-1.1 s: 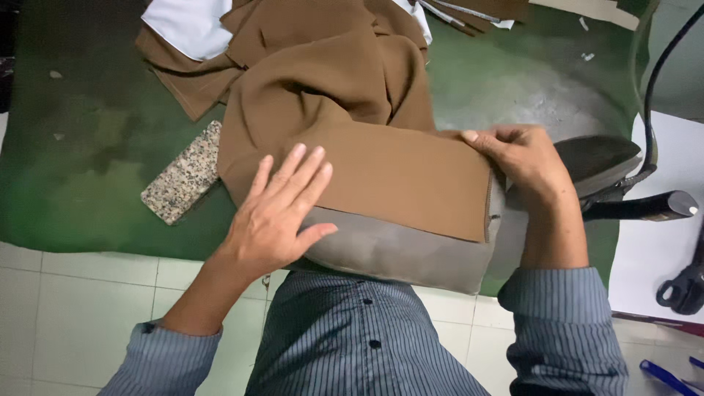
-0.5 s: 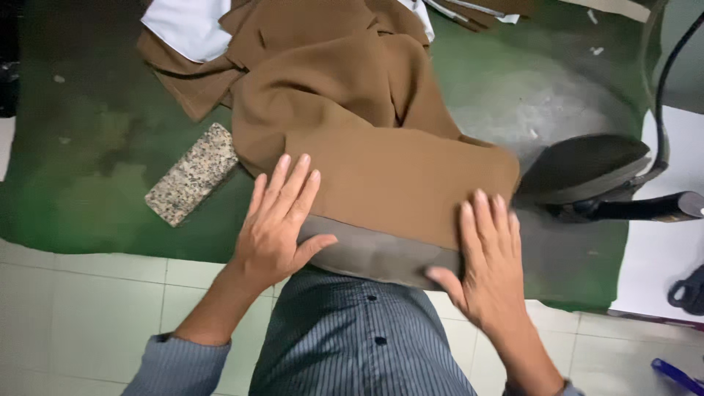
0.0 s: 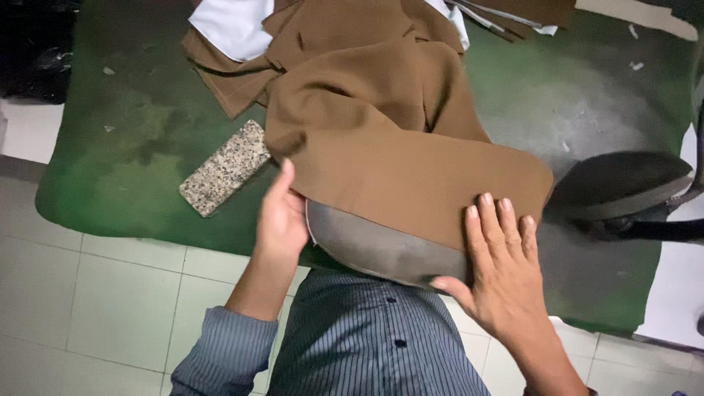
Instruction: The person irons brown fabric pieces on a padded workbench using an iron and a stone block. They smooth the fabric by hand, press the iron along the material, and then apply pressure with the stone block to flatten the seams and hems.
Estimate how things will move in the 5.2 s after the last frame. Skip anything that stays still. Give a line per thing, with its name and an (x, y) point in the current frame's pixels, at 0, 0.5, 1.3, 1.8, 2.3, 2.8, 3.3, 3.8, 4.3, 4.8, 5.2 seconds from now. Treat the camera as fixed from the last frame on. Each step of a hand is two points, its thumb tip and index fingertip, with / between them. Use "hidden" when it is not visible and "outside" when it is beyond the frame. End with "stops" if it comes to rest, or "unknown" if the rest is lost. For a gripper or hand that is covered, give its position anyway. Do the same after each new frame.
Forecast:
brown fabric garment: (391, 148) (370, 145) (380, 144) (367, 133) stops
steam iron with black handle: (627, 196) (627, 196) (627, 196) (644, 184) (372, 190) (322, 211) (459, 237) (527, 232) (598, 292) (647, 203) (622, 204)
speckled stone block: (225, 168) (225, 168) (225, 168) (225, 168) (225, 168) (225, 168) (229, 163) (213, 195) (404, 212) (538, 245) (344, 191)
left hand: (278, 163)/(306, 153) (293, 207)/(268, 183) (494, 307)/(500, 240) (500, 308)/(505, 249) (500, 314)/(511, 262) (464, 348)/(463, 318) (247, 178)/(217, 141) (232, 210)/(198, 165) (390, 247)/(432, 207) (498, 272)/(565, 242) (342, 227)/(352, 174)
right hand: (438, 284)/(477, 210) (420, 282)/(463, 214) (652, 244)/(701, 241) (651, 163)/(674, 139) (342, 152)/(420, 127) (291, 236)/(357, 177) (452, 285)/(502, 235) (485, 275)/(548, 255) (570, 271)/(593, 246) (619, 188)/(641, 197) (615, 195)/(627, 212)

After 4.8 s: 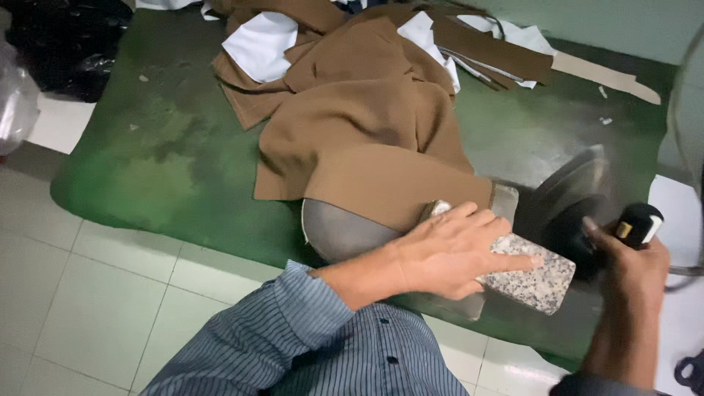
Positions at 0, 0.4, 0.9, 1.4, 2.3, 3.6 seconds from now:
brown fabric garment: (363, 154) (363, 154) (363, 154) (369, 149) (318, 164) (359, 206)
grey padded pressing board: (401, 236) (401, 236) (401, 236) (404, 235) (465, 47) (457, 79)
steam iron with black handle: (588, 218) (575, 223) (559, 212) (552, 179) stops
speckled stone block: (508, 261) (339, 196) (200, 174) (194, 179) stops
left hand: (473, 287)/(532, 260) (335, 232)/(348, 184) (221, 194)/(197, 160) (279, 176)/(307, 146) (334, 226)/(350, 189) (305, 156)/(303, 162)
right hand: (587, 223)/(606, 232) (586, 232)/(597, 248) (586, 230)/(592, 246) (487, 270)/(478, 258) (517, 116)/(483, 121) (487, 262)/(489, 266)

